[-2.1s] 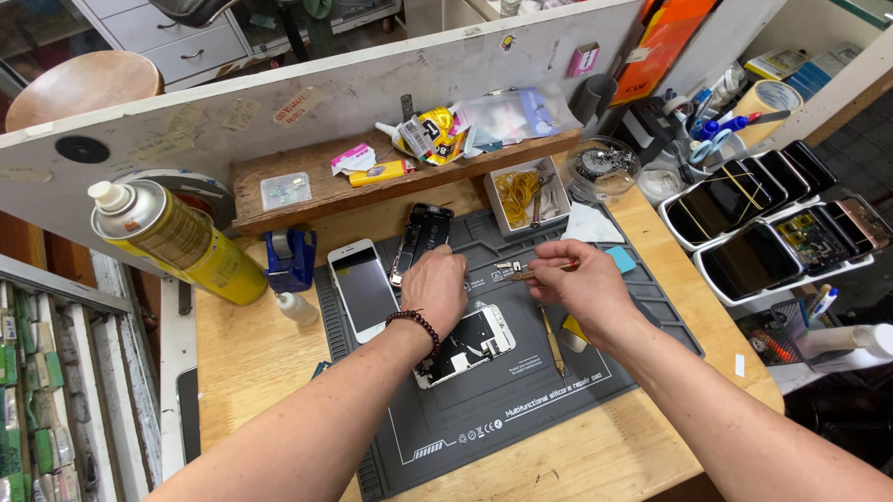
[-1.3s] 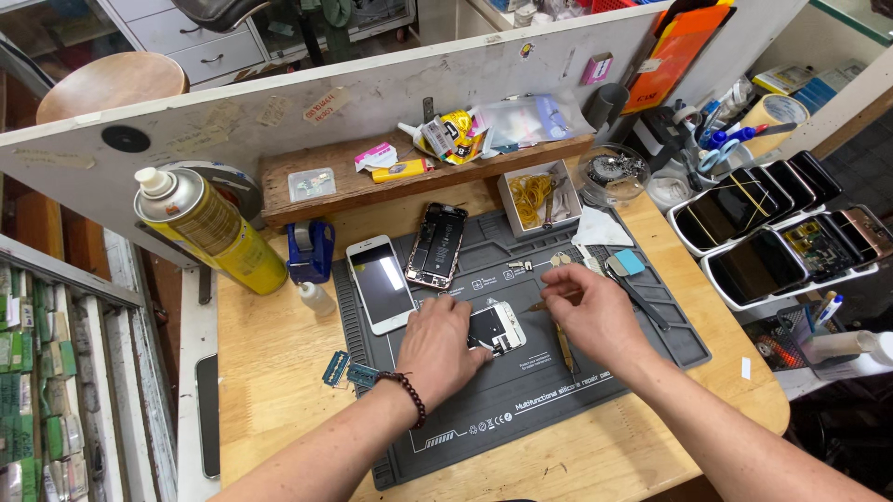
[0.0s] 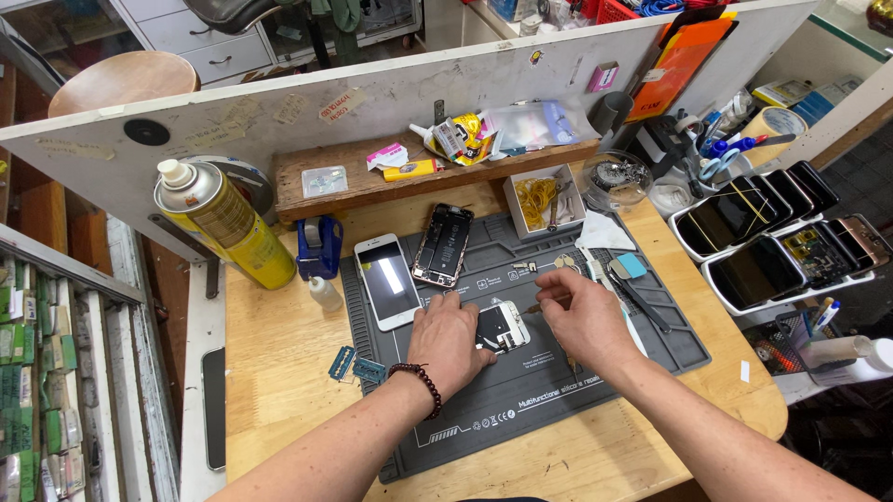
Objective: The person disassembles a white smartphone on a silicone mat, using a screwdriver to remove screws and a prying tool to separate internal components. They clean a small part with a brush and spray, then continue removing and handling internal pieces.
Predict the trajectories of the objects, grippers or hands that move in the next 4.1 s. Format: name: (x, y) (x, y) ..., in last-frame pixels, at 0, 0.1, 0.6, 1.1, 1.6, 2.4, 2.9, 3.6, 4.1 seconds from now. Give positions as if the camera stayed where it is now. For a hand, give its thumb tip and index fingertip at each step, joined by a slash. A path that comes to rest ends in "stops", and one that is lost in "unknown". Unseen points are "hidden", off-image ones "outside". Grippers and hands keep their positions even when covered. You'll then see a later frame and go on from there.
gold precision screwdriver with red cap: (544, 304) (542, 305) hidden hidden hidden (529, 304) (543, 286) (560, 290) (560, 297)
left hand: (493, 362)/(474, 323) (493, 362)/(473, 323) (493, 362)/(474, 324) (492, 360)/(473, 323) (492, 360)/(473, 322) (495, 358)/(472, 314) (505, 310)/(498, 301) (471, 284)/(482, 277) (481, 290)/(484, 284)
right hand: (547, 301)/(541, 283) (543, 301)/(537, 283) (510, 292)/(519, 293) (518, 291)/(499, 277) (517, 294)/(495, 283) (536, 295)/(524, 278) (546, 282)/(541, 266) (564, 285)/(558, 268) (564, 290)/(559, 274)

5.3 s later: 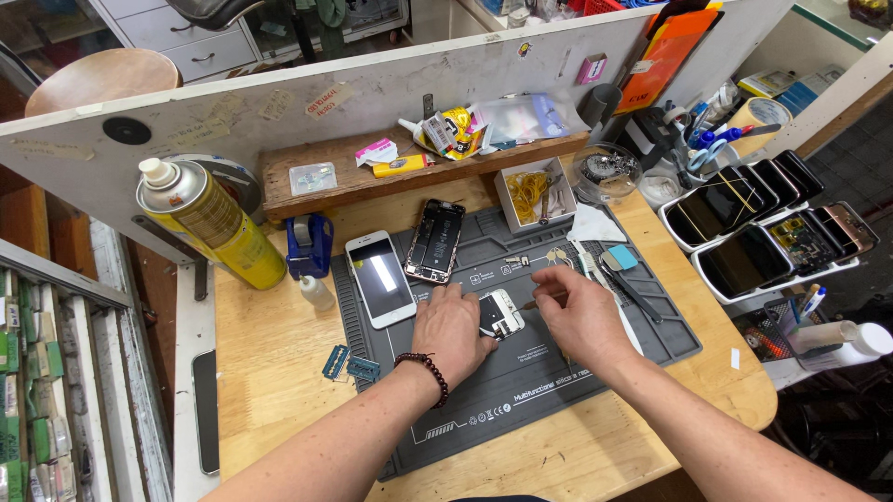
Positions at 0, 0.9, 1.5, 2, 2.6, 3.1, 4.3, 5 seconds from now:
gold precision screwdriver with red cap: (536, 303) (529, 301) (524, 300) (523, 300) (523, 300) (530, 280) (565, 304) (567, 310)
left hand: (494, 347)/(472, 312) (494, 345)/(472, 312) (493, 345)/(472, 312) (493, 346)/(472, 311) (494, 345)/(473, 309) (493, 303)/(480, 289) (466, 297)/(482, 282) (471, 279)/(481, 263)
right hand: (541, 296)/(538, 279) (516, 299)/(504, 280) (521, 285)/(519, 275) (520, 295)/(518, 278) (534, 293)/(517, 280) (538, 267)/(537, 260) (581, 274)/(574, 271) (581, 280)/(575, 275)

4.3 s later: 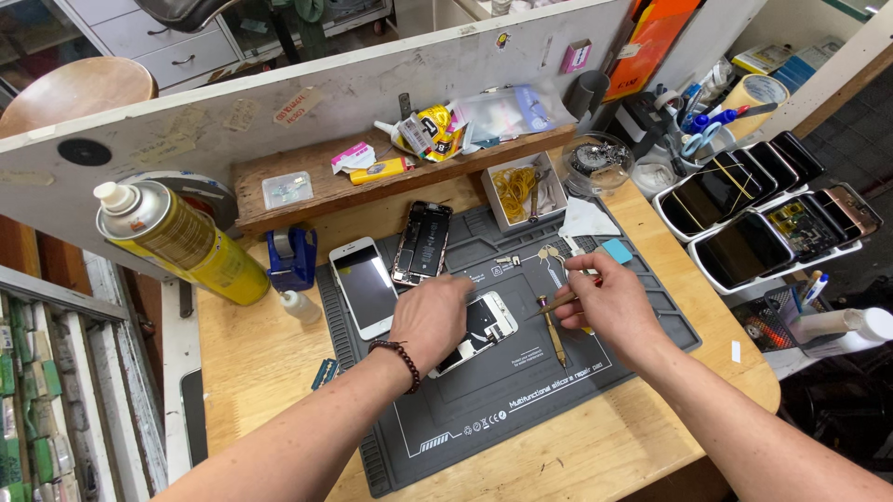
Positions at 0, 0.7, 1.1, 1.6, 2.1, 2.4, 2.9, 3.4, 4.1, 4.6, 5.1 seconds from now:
white phone screen assembly: (473, 332) (473, 332) (473, 332) (474, 325) (472, 323) (473, 320) (471, 327) (476, 326) (462, 347) (465, 351) (461, 343)
gold precision screwdriver with red cap: (557, 304) (558, 310) (552, 308) (541, 316) (533, 315) (538, 308) (569, 267) (559, 271) (524, 332) (537, 330) (532, 317)
left hand: (454, 302)/(470, 285) (459, 282)/(469, 265) (466, 306)/(457, 296) (482, 348)/(456, 310) (480, 351)/(456, 310) (478, 348)/(456, 313) (484, 316)/(472, 327) (482, 310)/(475, 321) (472, 332)/(454, 310) (475, 291)/(468, 290) (461, 378)/(436, 331)
right hand: (572, 273)/(565, 268) (572, 279)/(566, 273) (561, 294)/(559, 275) (546, 303)/(545, 282) (541, 301)/(538, 281) (547, 297)/(545, 279) (589, 248)/(585, 251) (574, 253)/(569, 250) (532, 337)/(538, 331) (542, 339)/(550, 335) (535, 331)/(547, 323)

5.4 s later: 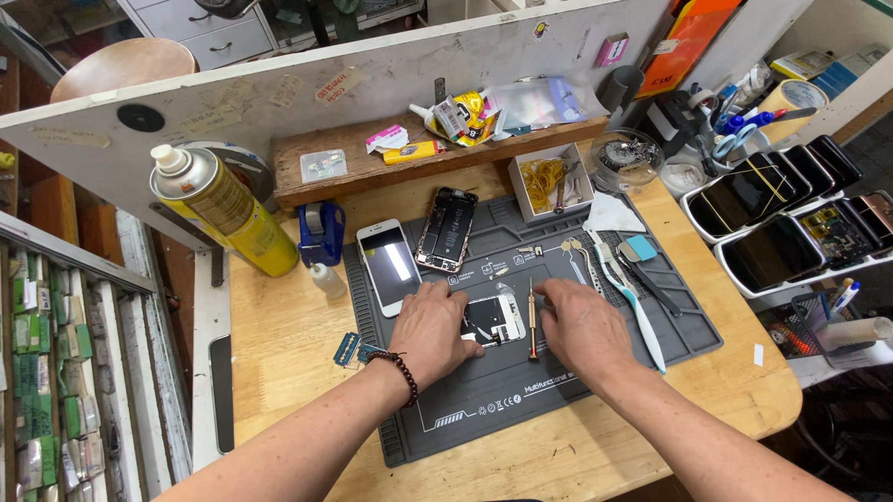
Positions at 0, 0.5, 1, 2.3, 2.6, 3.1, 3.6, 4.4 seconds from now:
gold precision screwdriver with red cap: (532, 322) (542, 304) (553, 291) hidden hidden hidden hidden (551, 277)
left hand: (480, 353)/(461, 313) (481, 348)/(474, 307) (476, 329)/(483, 303) (521, 334)/(505, 300) (522, 336)/(506, 301) (524, 335)/(507, 302) (519, 337)/(508, 304) (491, 319)/(489, 325)
right hand: (544, 311)/(541, 291) (554, 316)/(548, 286) (555, 319)/(550, 309) (534, 308)/(526, 274) (533, 305)/(523, 269) (535, 311)/(521, 273) (537, 299)/(526, 275) (532, 317)/(515, 301)

